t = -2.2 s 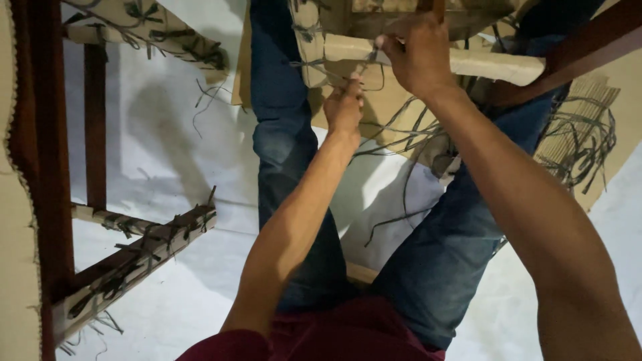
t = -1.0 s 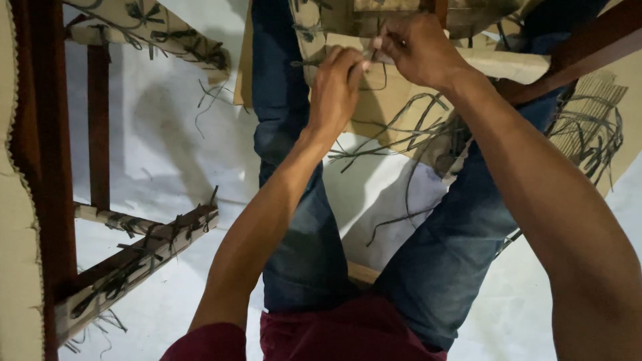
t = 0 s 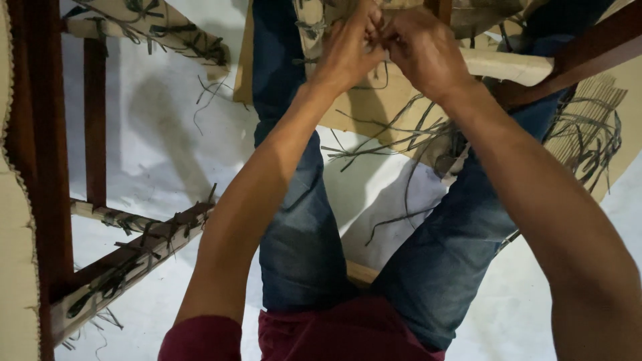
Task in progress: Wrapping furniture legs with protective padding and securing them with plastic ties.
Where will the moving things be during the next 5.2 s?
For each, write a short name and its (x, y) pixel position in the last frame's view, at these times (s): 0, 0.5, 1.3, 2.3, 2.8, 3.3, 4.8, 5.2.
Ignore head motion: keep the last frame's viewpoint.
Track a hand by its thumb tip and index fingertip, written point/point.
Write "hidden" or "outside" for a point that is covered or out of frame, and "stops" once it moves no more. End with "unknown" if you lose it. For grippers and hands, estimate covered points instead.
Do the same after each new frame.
dark plastic tie strip: (381, 42) (383, 47) (381, 43) (382, 57) (404, 53) stops
dark plastic tie strip: hidden hidden hidden hidden (372, 137) (367, 139) (371, 102) (367, 60)
left hand: (382, 46)/(377, 13) (379, 43)/(384, 7) (378, 43)/(374, 21) (370, 35)/(367, 32) (363, 90)/(363, 71) (364, 175)/(357, 148) (342, 106)/(345, 92) (373, 37)/(365, 26)
right hand: (392, 46)/(390, 34) (391, 38)/(393, 31) (391, 46)/(391, 34) (390, 69)/(392, 66) (391, 156)/(394, 153) (382, 172)/(383, 169) (390, 136)/(384, 139) (363, 65)/(360, 64)

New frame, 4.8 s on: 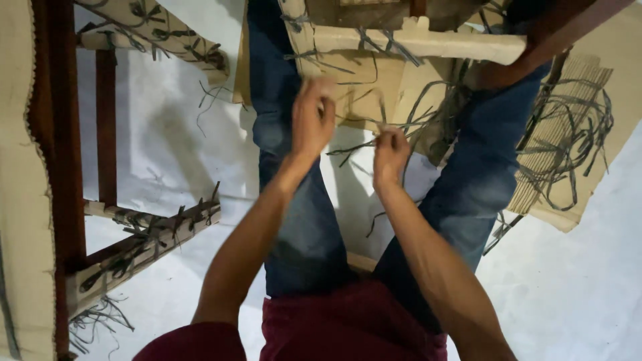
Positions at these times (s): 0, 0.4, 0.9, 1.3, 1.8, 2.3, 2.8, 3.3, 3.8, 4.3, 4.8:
dark plastic tie strip: (359, 95) (351, 55) (347, 48) (338, 48) (328, 56) (344, 30) (357, 67) (360, 53) (336, 57) (334, 58) (341, 57)
left hand: (329, 100)/(331, 86) (353, 31)/(345, 22) (350, 31)/(349, 20) (339, 40)/(326, 26) (323, 55)/(324, 49) (345, 62)/(341, 59) (349, 55)/(349, 36) (354, 55)/(349, 36) (336, 70)/(340, 74) (334, 63)/(335, 63) (335, 90)/(335, 84)
right hand: (381, 128)/(376, 132) (349, 60)/(345, 60) (346, 61)/(338, 59) (332, 92)/(332, 83) (337, 110)/(333, 105) outside (371, 85)/(359, 90) (343, 60)/(346, 60) (329, 110)/(324, 104) (345, 61)/(337, 51) (355, 30)/(353, 27)

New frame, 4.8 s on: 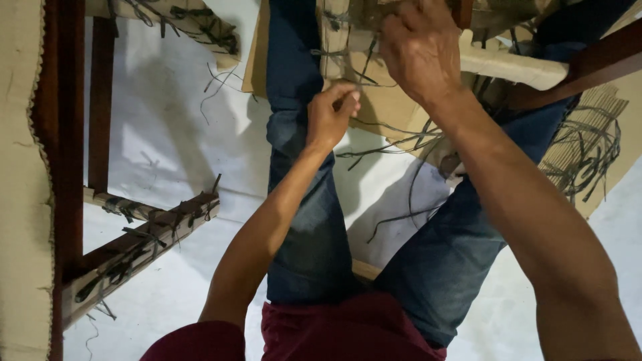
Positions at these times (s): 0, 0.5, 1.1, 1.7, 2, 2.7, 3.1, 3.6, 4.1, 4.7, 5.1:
dark plastic tie strip: (368, 60) (369, 55) (367, 60) (363, 55) (354, 56) (371, 43) (373, 41) (375, 36) (373, 38) (368, 36) (368, 35)
left hand: (355, 92)/(355, 86) (367, 51)/(366, 51) (365, 55)/(367, 56) (348, 75)/(351, 83) (337, 80)/(339, 84) (366, 56)/(365, 47) (370, 33)/(366, 21) (367, 36)/(368, 29) (362, 35)/(364, 33) (360, 34)/(361, 33) (357, 33)/(359, 25)
right hand: (392, 36)/(392, 32) (378, 60)/(375, 49) (388, 56)/(381, 47) (399, 16)/(396, 7) (395, 36)/(404, 23) (375, 58)/(375, 50) (380, 51)/(383, 48) (380, 52)/(379, 41) (382, 33)/(381, 36) (373, 39)/(374, 35) (372, 41)/(366, 44)

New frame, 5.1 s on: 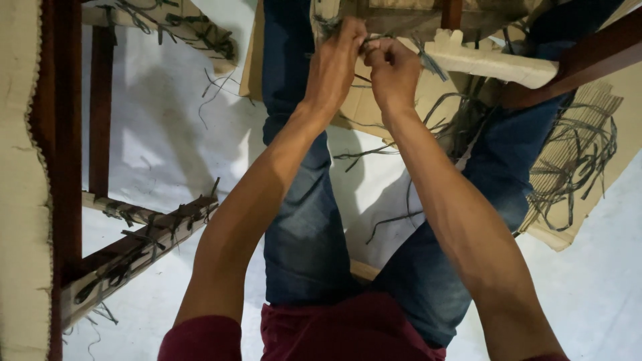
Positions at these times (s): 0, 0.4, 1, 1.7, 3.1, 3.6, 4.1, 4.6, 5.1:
dark plastic tie strip: (368, 40) (369, 42) (370, 44) (385, 71) stops
dark plastic tie strip: hidden hidden (374, 127) (374, 127) (374, 149) (382, 179) (421, 136) (435, 108) (438, 93)
left hand: (357, 37)/(359, 29) (361, 46)/(364, 36) (362, 42)/(360, 40) (351, 116)/(357, 97) (358, 158)/(362, 152) (376, 196)/(380, 193) (404, 120)/(404, 114) (479, 61)/(471, 42) (467, 54)/(468, 51)
right hand: (373, 45)/(366, 48) (376, 48)/(372, 45) (375, 54)/(371, 56) (411, 152)/(412, 143) (391, 166)/(390, 162) (403, 161)/(390, 161) (440, 118)/(428, 117) (444, 88)/(436, 101) (442, 96)/(430, 99)

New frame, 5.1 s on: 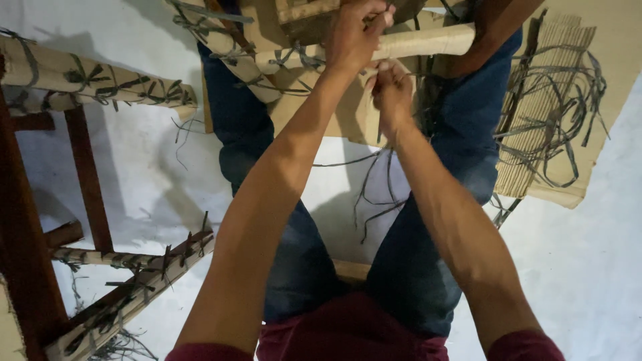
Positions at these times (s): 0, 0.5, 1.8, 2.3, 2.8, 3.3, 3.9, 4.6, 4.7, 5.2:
dark plastic tie strip: (382, 62) (387, 43) (388, 51) (384, 51) (386, 45) (389, 34) (389, 35) (391, 35) stops
left hand: (388, 16)/(389, 13) (392, 16)/(385, 25) (389, 28)/(384, 5) (380, 12)/(378, 12) (376, 1)/(382, 1) (399, 16)/(393, 17) (396, 13)/(393, 17) (374, 3)/(385, 13) (376, 10)/(388, 16) (390, 29)/(380, 29)
right hand: (383, 65)/(373, 70) (401, 35)/(390, 48) (380, 60)/(386, 41) (376, 83)/(370, 91) (396, 68)/(397, 70) (395, 27)/(390, 28) (392, 28)/(391, 32) (401, 20)/(404, 39) (396, 24)/(401, 39) (403, 38)/(404, 26)

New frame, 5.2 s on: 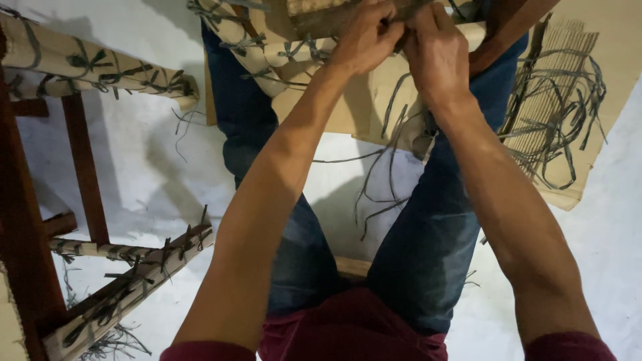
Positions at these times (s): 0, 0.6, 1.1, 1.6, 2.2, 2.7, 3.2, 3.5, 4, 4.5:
dark plastic tie strip: (403, 30) (398, 33) (390, 41) (389, 41) (389, 41) (389, 41) (389, 41) (389, 41) (389, 41) hidden
dark plastic tie strip: (347, 159) (347, 159) (347, 159) (347, 159) (347, 161) (356, 151) (346, 155) (339, 162) (403, 121) (413, 103)
left hand: (398, 24)/(388, 24) (402, 12)/(399, 11) (384, 3)/(379, 7) (361, 109)/(358, 95) (349, 187)/(343, 167) (355, 165)/(358, 152) (347, 162)/(350, 158) (330, 152)/(336, 153) (334, 135)/(334, 133) (431, 35)/(427, 30)
right hand: (413, 33)/(414, 22) (405, 38)/(411, 38) (389, 72)/(391, 71) (385, 138)/(386, 130) (367, 163)/(379, 151) (359, 158)/(356, 151) (348, 165)/(347, 170) (347, 163)/(344, 168) (415, 96)/(412, 99) (418, 64)/(417, 58)

